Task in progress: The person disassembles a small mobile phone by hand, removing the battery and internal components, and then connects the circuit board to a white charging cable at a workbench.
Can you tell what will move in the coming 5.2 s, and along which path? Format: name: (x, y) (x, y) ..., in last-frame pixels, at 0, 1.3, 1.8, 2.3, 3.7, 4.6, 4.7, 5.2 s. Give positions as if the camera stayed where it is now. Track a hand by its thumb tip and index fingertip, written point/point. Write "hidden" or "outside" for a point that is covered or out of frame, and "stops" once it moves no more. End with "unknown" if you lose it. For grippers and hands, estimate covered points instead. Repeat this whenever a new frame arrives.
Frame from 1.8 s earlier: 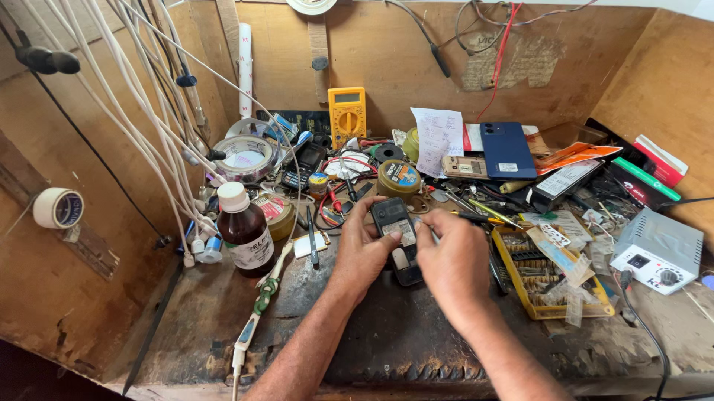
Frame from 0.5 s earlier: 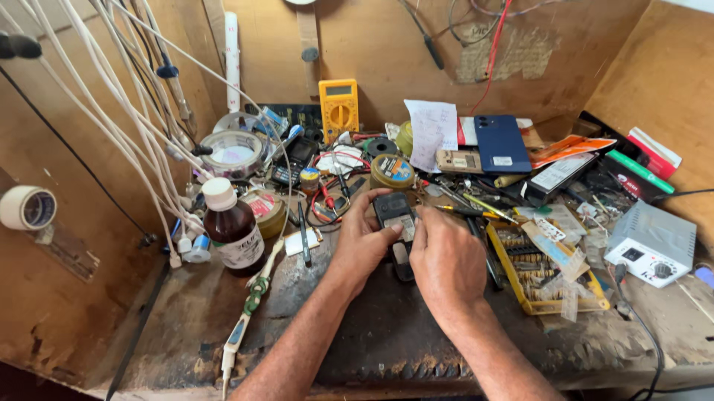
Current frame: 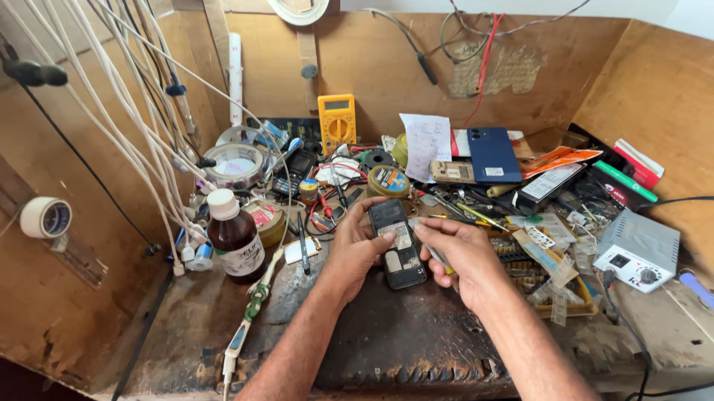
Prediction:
metal pry tool with yellow and blue label: (432, 248) (416, 236) (430, 255) (414, 233) (413, 241) (409, 224) stops
left hand: (396, 235)/(386, 199) (391, 237)/(382, 203) (389, 230)/(384, 208) (391, 239)/(383, 208) (387, 234)/(382, 214) (387, 239)/(372, 195) stops
right hand: (420, 229)/(415, 225) (416, 240)/(411, 235) (418, 237)/(412, 230) (413, 233)/(409, 229) (409, 237)/(414, 231) (410, 230)/(412, 216) (406, 224)/(409, 210) (402, 219)/(407, 210)

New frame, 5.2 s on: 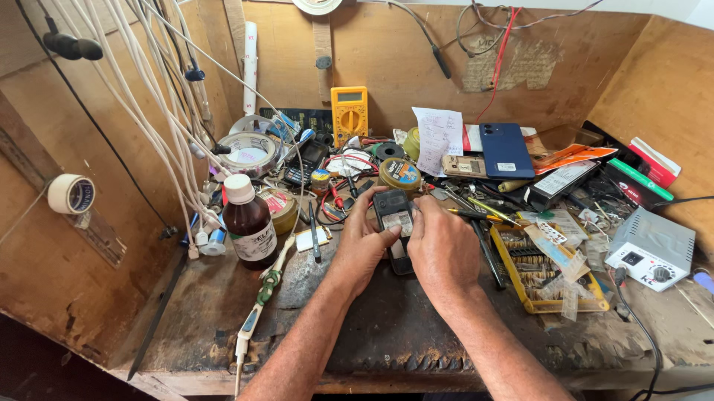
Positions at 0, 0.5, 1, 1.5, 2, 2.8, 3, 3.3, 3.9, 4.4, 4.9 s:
metal pry tool with yellow and blue label: (421, 211) (422, 209) (423, 206) (424, 215) (431, 226) (441, 241) (442, 241) (425, 220) (419, 208) (429, 221) (438, 234)
right hand: (414, 209)/(419, 200) (415, 211)/(419, 206) (423, 212)/(424, 209) (420, 221)/(423, 210) (417, 222)/(423, 214) (427, 224)/(425, 220) (427, 224)/(424, 221) (417, 208)/(419, 202) (415, 209)/(418, 201) (413, 203)/(417, 196) (425, 209)/(419, 207)

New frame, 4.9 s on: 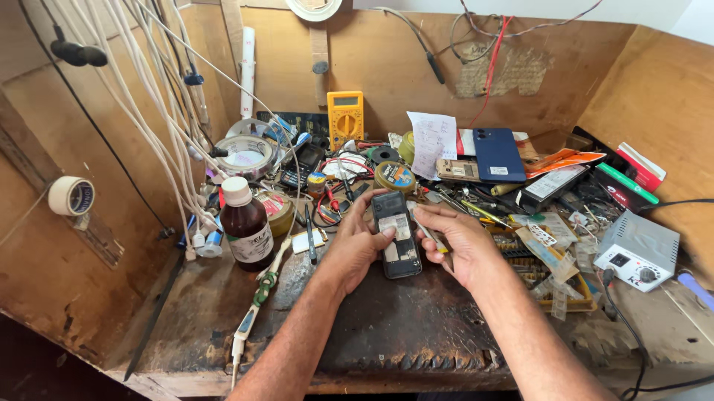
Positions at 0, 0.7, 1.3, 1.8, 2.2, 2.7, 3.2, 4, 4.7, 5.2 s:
black phone rear frame: (396, 235) (388, 226) (387, 225) (392, 204) (413, 198) (383, 207) (391, 217) stops
blue phone circuit board with screen: (396, 231) (388, 222) (385, 221) (391, 200) (415, 197) (383, 208) (391, 218) stops
metal pry tool with yellow and blue label: (432, 236) (417, 234) (426, 254) (451, 208) (461, 202) (443, 218) (416, 208) (420, 219) (412, 218) (411, 199)
left hand: (395, 231)/(387, 191) (385, 222)/(381, 195) (385, 221)/(379, 196) (395, 203)/(394, 184) (397, 198)/(403, 179) (343, 166)/(378, 173) (368, 171)/(391, 183) (372, 172)/(394, 186) (361, 173)/(390, 186) (357, 175)/(390, 183)
right hand: (419, 211)/(413, 209) (417, 239)/(417, 229) (416, 238)/(413, 238) (448, 188)/(448, 197) (438, 188)/(443, 197) (441, 186)/(428, 201) (411, 212)/(416, 200) (411, 212)/(415, 203) (407, 212)/(408, 212) (409, 191)/(408, 186)

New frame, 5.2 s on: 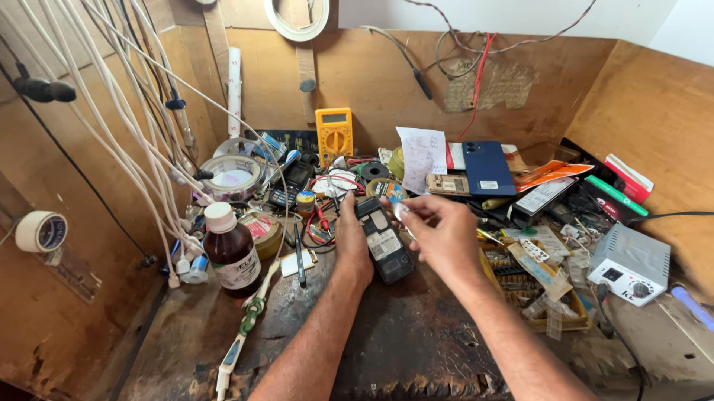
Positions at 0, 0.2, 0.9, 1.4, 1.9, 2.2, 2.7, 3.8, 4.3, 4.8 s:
black phone rear frame: (384, 239) (384, 242) (380, 241) (388, 247) (385, 244) (386, 241) (389, 239) (451, 221) (472, 204) (433, 212)
blue phone circuit board with screen: (384, 243) (384, 244) (381, 246) (388, 249) (385, 249) (389, 245) (395, 244) (450, 224) (472, 208) (429, 216)
black phone front housing: hidden hidden hidden hidden hidden hidden (388, 265) (387, 248) (418, 231) (412, 232)
metal pry tool with yellow and blue label: (404, 221) (395, 215) (405, 226) (412, 234) (408, 244) (410, 247) (434, 247) (494, 240) (516, 228) (461, 232)
left hand: (349, 196)/(382, 203) (349, 195)/(379, 199) (349, 199)/(377, 203) (351, 197)/(382, 204) (346, 197)/(379, 202) (344, 196)/(379, 201) (345, 195)/(378, 201) (353, 191)/(376, 200) (390, 226)/(394, 220) (390, 195)/(410, 203)
right hand: (401, 213)/(401, 207) (394, 212)/(394, 210) (391, 217)/(393, 207) (398, 215)/(400, 213) (376, 285)/(403, 257) (386, 277)/(412, 259) (399, 267)/(419, 256) (461, 228)/(469, 231) (481, 212)/(493, 215) (441, 228)/(456, 221)

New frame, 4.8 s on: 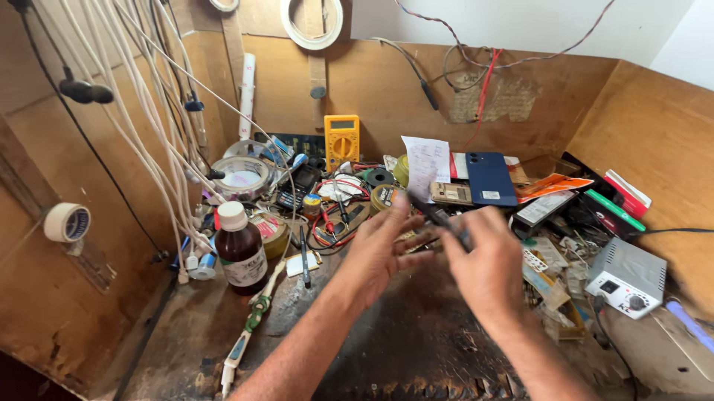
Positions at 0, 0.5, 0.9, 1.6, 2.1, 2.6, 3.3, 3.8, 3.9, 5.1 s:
black phone rear frame: (437, 218) hidden hidden hidden (397, 232) (400, 234) hidden hidden hidden (376, 245)
blue phone circuit board with screen: (433, 223) (392, 229) (400, 229) (405, 231) (396, 232) (399, 234) (382, 234) (379, 232) (379, 233) (373, 239)
metal pry tool with yellow and blue label: (464, 239) (474, 243) (464, 244) (463, 237) (436, 227) (441, 228) (415, 223) (408, 237) (407, 237) (414, 258)
left hand: (396, 201)/(415, 209) (366, 227)/(373, 213) (361, 226)/(372, 212) (409, 258)/(394, 213) (401, 247)/(393, 211) (397, 245)/(393, 214) (375, 231)/(367, 214) (362, 229)/(358, 211) (362, 229)/(359, 211) (394, 252)/(385, 216)
right hand: (445, 235)/(460, 228) (432, 224)/(442, 223) (434, 226)/(435, 235) (437, 205)/(439, 220) (391, 227)/(395, 209) (395, 223)/(405, 217) (419, 227)/(409, 229) (410, 238)/(410, 231) (409, 239)/(410, 232) (402, 245)/(398, 243)

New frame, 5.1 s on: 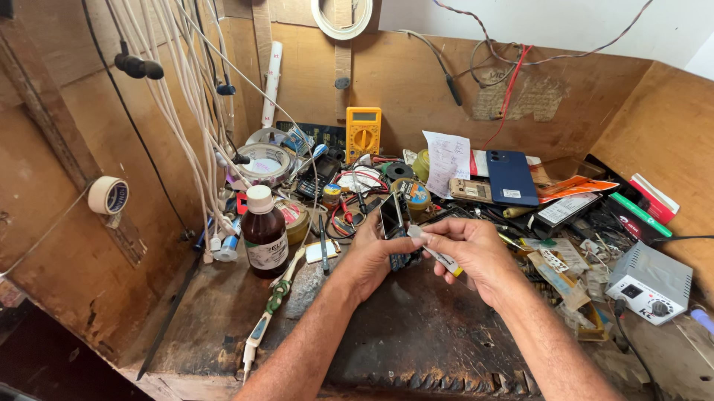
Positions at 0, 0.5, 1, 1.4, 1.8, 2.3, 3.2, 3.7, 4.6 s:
black phone rear frame: (399, 236) (415, 245) (468, 225) (466, 243) hidden hidden hidden hidden hidden
blue phone circuit board with screen: (396, 231) (387, 241) (388, 242) (395, 242) (399, 238) (427, 221) (427, 222) (417, 240) (412, 243)
metal pry tool with yellow and blue label: (436, 252) (452, 235) (508, 225) (509, 229) (463, 254) (475, 244) (476, 242) (462, 241) (444, 236)
left hand: (418, 244)/(409, 208) (377, 208)/(409, 209) (367, 209)/(401, 210) (373, 205)/(407, 212) (372, 200)/(407, 205) (413, 230)/(418, 219) (411, 230)/(421, 224) (418, 261)/(401, 230) (416, 272)/(400, 230)
right hand: (425, 238)/(420, 236) (418, 233)/(427, 241) (475, 223)/(481, 227) (477, 225)/(492, 221) (427, 245)/(429, 252) (436, 233)/(443, 240) (440, 230)/(443, 235) (428, 243)/(432, 250) (436, 247)/(442, 219)

